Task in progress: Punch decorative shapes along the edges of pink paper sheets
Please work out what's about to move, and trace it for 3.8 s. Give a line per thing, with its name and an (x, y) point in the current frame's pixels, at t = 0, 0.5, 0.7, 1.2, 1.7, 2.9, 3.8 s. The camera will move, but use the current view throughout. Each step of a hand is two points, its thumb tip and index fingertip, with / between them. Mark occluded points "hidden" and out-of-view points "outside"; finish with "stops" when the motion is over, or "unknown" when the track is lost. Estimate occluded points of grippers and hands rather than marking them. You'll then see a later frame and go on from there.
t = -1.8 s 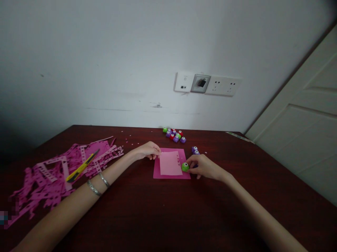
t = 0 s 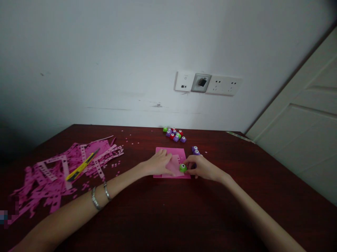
left hand: (176, 177)/(171, 162) (174, 176)/(171, 162) (173, 176)/(171, 161) (174, 175)/(171, 161) (173, 175)/(171, 161) (186, 168)/(176, 171) (170, 170)/(167, 164)
right hand: (186, 172)/(183, 168) (184, 172)/(182, 168) (185, 172)/(182, 168) (184, 169)/(184, 167) (179, 163)/(188, 179) (178, 165)/(187, 176) (181, 159)/(189, 169)

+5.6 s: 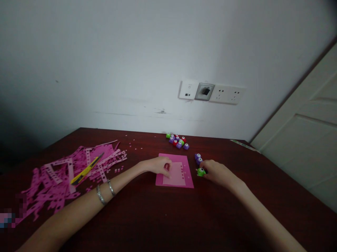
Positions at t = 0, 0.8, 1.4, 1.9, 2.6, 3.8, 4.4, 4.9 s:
purple craft punch: (172, 141) (172, 141) (172, 139) (170, 138) (180, 167) (190, 174) stops
left hand: (170, 179)/(169, 172) (169, 143)/(169, 140) (172, 143)/(171, 140) (170, 142)/(168, 138) (180, 171)/(179, 165) (167, 164)/(165, 158) (167, 166)/(165, 161) (167, 161)/(167, 161)

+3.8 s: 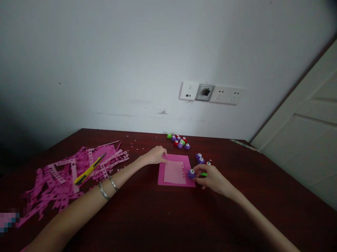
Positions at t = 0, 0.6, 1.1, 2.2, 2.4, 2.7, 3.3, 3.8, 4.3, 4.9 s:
purple craft punch: (192, 174) (192, 173) (192, 173) (191, 175) (190, 175) (190, 176) (188, 178) stops
left hand: (169, 164)/(167, 158) (169, 166)/(167, 161) (169, 161)/(168, 160) (169, 159)/(168, 159) (169, 159)/(168, 159) (170, 160)/(169, 160) (172, 161)/(170, 161) (172, 163)/(171, 164) (172, 163)/(170, 164) (178, 164)/(176, 164)
right hand: (194, 180)/(191, 175) (194, 178)/(191, 174) (195, 179)/(193, 175) (193, 181)/(191, 176) (192, 181)/(191, 176) (192, 181)/(190, 176) (191, 182)/(188, 177) (192, 183)/(189, 178) (192, 185)/(189, 180) (191, 172)/(198, 184)

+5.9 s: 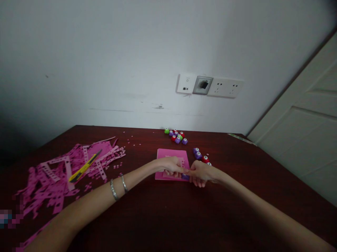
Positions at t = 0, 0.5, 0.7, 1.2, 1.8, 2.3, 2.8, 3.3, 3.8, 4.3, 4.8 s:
purple craft punch: (185, 176) (185, 177) (185, 176) (185, 176) (193, 174) (200, 170) (202, 171) stops
red craft punch: (174, 139) (174, 139) (174, 139) (174, 139) (174, 139) (174, 139) (174, 139) (173, 138) (173, 138) (175, 145) (179, 167)
left hand: (190, 175)/(179, 177) (190, 174)/(179, 177) (189, 172)/(178, 175) (170, 169)/(170, 166) (170, 171)/(170, 165) (169, 171)/(170, 165) (171, 168)/(170, 163) (173, 140)/(171, 141) (174, 139)/(173, 140) (174, 149)/(174, 146) (178, 170)/(181, 166)
right hand: (182, 170)/(192, 183) (181, 171)/(192, 183) (182, 171)/(192, 180) (187, 178)/(186, 170) (194, 176)/(191, 173) (201, 171)/(203, 168) unknown

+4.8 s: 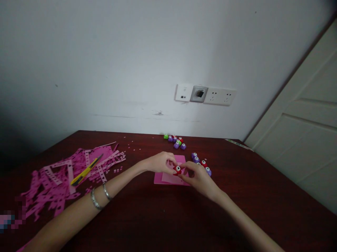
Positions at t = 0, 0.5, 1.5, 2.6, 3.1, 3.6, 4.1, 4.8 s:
light pink paper sheet: (172, 176) (172, 173) (168, 173) (169, 169) stops
red craft punch: (177, 170) (189, 163) (190, 165) (185, 168) stops
left hand: (176, 174)/(179, 170) (174, 164)/(176, 163) (165, 162)/(166, 161) (162, 161)/(161, 162) stops
right hand: (180, 174)/(177, 170) (190, 166)/(190, 165) (190, 168)/(191, 167) (187, 172)/(185, 169) stops

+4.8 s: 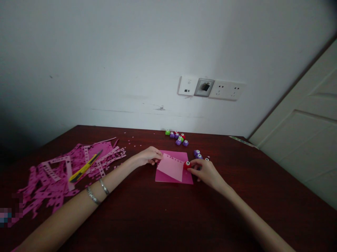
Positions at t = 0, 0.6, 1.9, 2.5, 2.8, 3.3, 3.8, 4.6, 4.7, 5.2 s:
left hand: (164, 159)/(163, 159) (164, 159)/(163, 159) (165, 157)/(164, 158) (165, 159)/(164, 159) (165, 162)/(165, 163) (167, 164)/(166, 159) (173, 172)/(166, 166) (175, 161)/(168, 166) (177, 160)/(170, 167) (188, 163)/(177, 167)
right hand: (188, 169)/(187, 166) (188, 169)/(188, 166) (189, 167)/(189, 165) (188, 168)/(187, 165) (186, 169)/(185, 166) (186, 170)/(185, 166) (186, 169)/(183, 165) (183, 162)/(190, 173) (182, 161)/(191, 175) (180, 162)/(190, 173)

